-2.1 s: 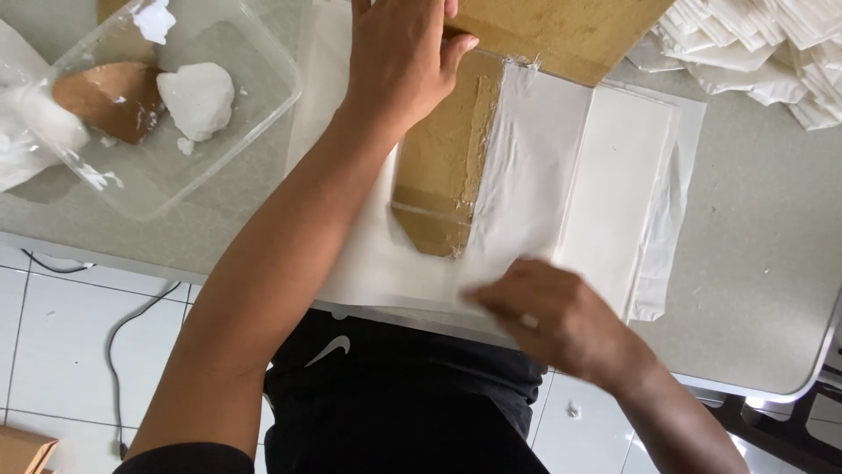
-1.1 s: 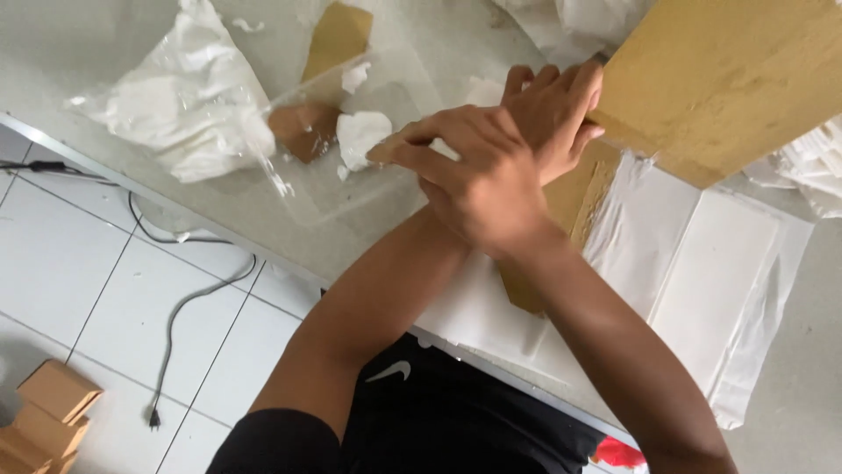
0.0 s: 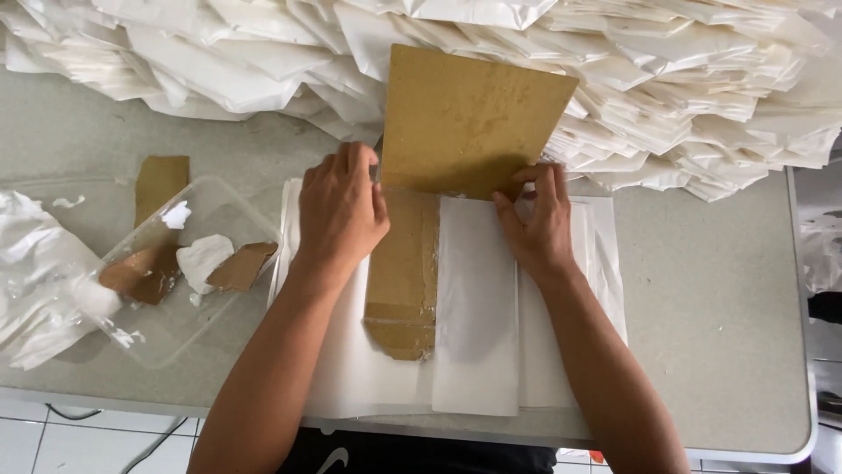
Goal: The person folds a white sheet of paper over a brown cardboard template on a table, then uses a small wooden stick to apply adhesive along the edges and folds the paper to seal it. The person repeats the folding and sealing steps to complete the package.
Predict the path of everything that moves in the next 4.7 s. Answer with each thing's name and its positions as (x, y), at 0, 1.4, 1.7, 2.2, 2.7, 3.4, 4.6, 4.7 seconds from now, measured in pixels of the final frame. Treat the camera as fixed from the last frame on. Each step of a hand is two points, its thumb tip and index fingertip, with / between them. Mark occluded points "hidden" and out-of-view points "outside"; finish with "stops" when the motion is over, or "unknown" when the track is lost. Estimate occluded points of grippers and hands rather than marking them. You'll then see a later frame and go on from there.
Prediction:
left hand: (374, 186)/(371, 167) (421, 200)/(422, 182) (440, 203)/(436, 187) (438, 207)/(432, 197) (416, 181)/(404, 173) (440, 199)/(431, 196) (430, 281)/(447, 251) (427, 312)/(445, 282)

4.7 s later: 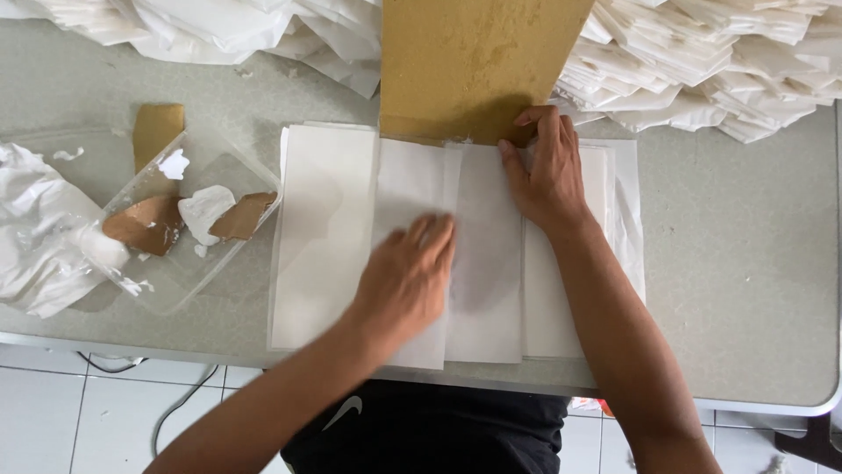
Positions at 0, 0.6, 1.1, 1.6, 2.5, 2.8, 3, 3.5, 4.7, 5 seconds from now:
brown cardboard folding template: (471, 83) (469, 89) (473, 78) (447, 177) (449, 189) (450, 183) (458, 172) (475, 178) stops
white paper sheet: (450, 253) (449, 249) (447, 253) (441, 313) (434, 326) (435, 326) (440, 323) (457, 322) stops
left hand: (432, 262)/(451, 232) (434, 342)/(445, 330) (411, 129)/(382, 146) (333, 84)/(361, 98) (428, 156)/(422, 129) (417, 131)/(398, 91) (369, 106)/(352, 82) (392, 157)/(384, 127) (382, 162)/(390, 149) (382, 158)/(388, 159)
right hand: (509, 146)/(522, 124) (511, 149)/(523, 128) (525, 132)/(557, 95) (608, 120)/(551, 149) (515, 138)/(537, 124) (531, 139)/(590, 101) (538, 136)/(610, 100) (562, 120)/(599, 104) stops

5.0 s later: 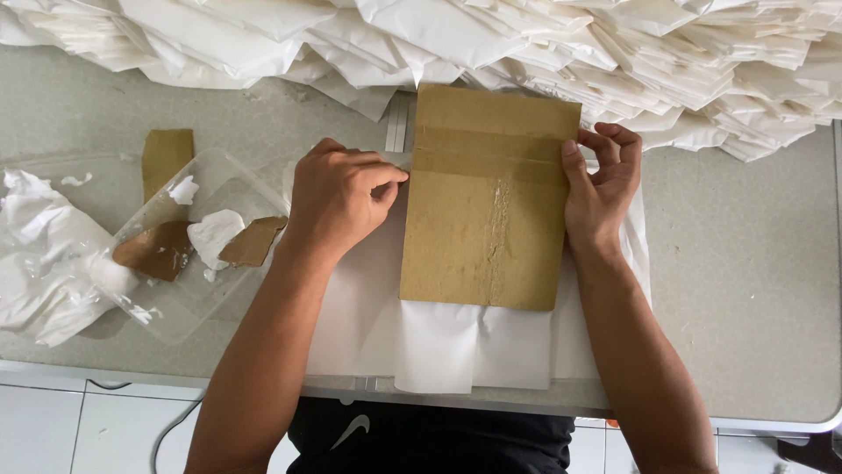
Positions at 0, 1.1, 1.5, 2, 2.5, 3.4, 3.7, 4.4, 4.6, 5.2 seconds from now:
brown cardboard folding template: (487, 198) (493, 203) (462, 240) (407, 260) (449, 303) (467, 308) (458, 333) (455, 324) stops
white paper sheet: (474, 346) (486, 372) (535, 398) (555, 190) (527, 178) (495, 167) (469, 189) (456, 178) (445, 175) (445, 175)
left hand: (391, 182)/(398, 184) (386, 145)/(398, 175) (394, 151)/(417, 164) (395, 151)/(407, 161) (423, 200)/(413, 205) (411, 176)/(402, 190) (393, 144)/(393, 158) (458, 215)/(454, 211) (480, 246)/(479, 234) (482, 255)/(506, 211)
right hand: (572, 144)/(603, 129) (587, 139)/(609, 127) (502, 126)/(529, 99) (323, 169)/(363, 198) (339, 352)/(352, 318) (355, 377)/(377, 348) (358, 392)/(381, 377) (389, 353)/(400, 326) (481, 225)/(490, 233) (501, 233)/(509, 223)

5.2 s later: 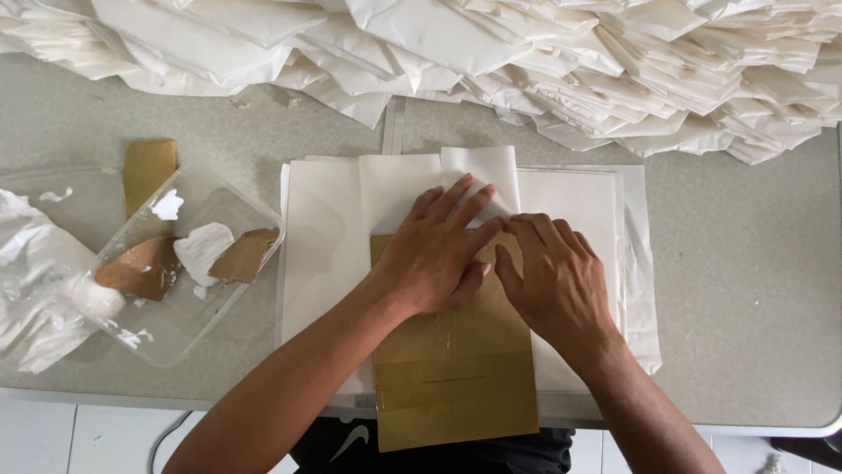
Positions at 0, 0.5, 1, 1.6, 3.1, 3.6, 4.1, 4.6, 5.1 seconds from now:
white paper sheet: (441, 188) (438, 187) (441, 189) (450, 191) (453, 201) (439, 206) (436, 212) (461, 200) (433, 197)
small brown glue spreader: (243, 255) (243, 255) (243, 255) (243, 255) (243, 255) (231, 256) (208, 241) (270, 202) (481, 134)
left hand: (480, 267)/(505, 222) (481, 267)/(504, 223) (479, 251)/(481, 198) (425, 191)/(424, 165) (434, 212)/(454, 193) (442, 213)/(451, 197) (440, 215)/(451, 199) (454, 202)/(459, 197) (439, 215)/(448, 206)
right hand: (500, 246)/(508, 235) (506, 238)/(510, 202) (509, 203)/(509, 154) (481, 177)/(484, 140) (281, 277)/(268, 258) (236, 262)/(224, 258) (199, 243)/(193, 240) (278, 202)/(272, 189) (473, 152)/(474, 137)

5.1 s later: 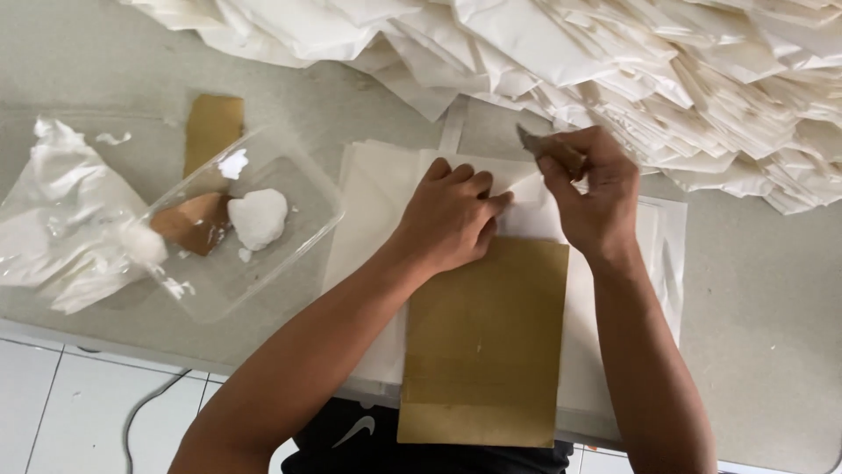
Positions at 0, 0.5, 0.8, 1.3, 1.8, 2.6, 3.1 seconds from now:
small brown glue spreader: (542, 146) (535, 172) (525, 193) (523, 192) (519, 188) (516, 183) (513, 179)
left hand: (490, 218)/(499, 211) (483, 217)/(489, 217) (479, 220)/(489, 216) (477, 229)/(492, 220) stops
right hand: (537, 163)/(543, 147) (538, 171)/(532, 167) (521, 179)/(512, 182) (519, 176)/(512, 185) (519, 169)/(510, 176) (524, 170)/(501, 169) (518, 165)/(502, 161)

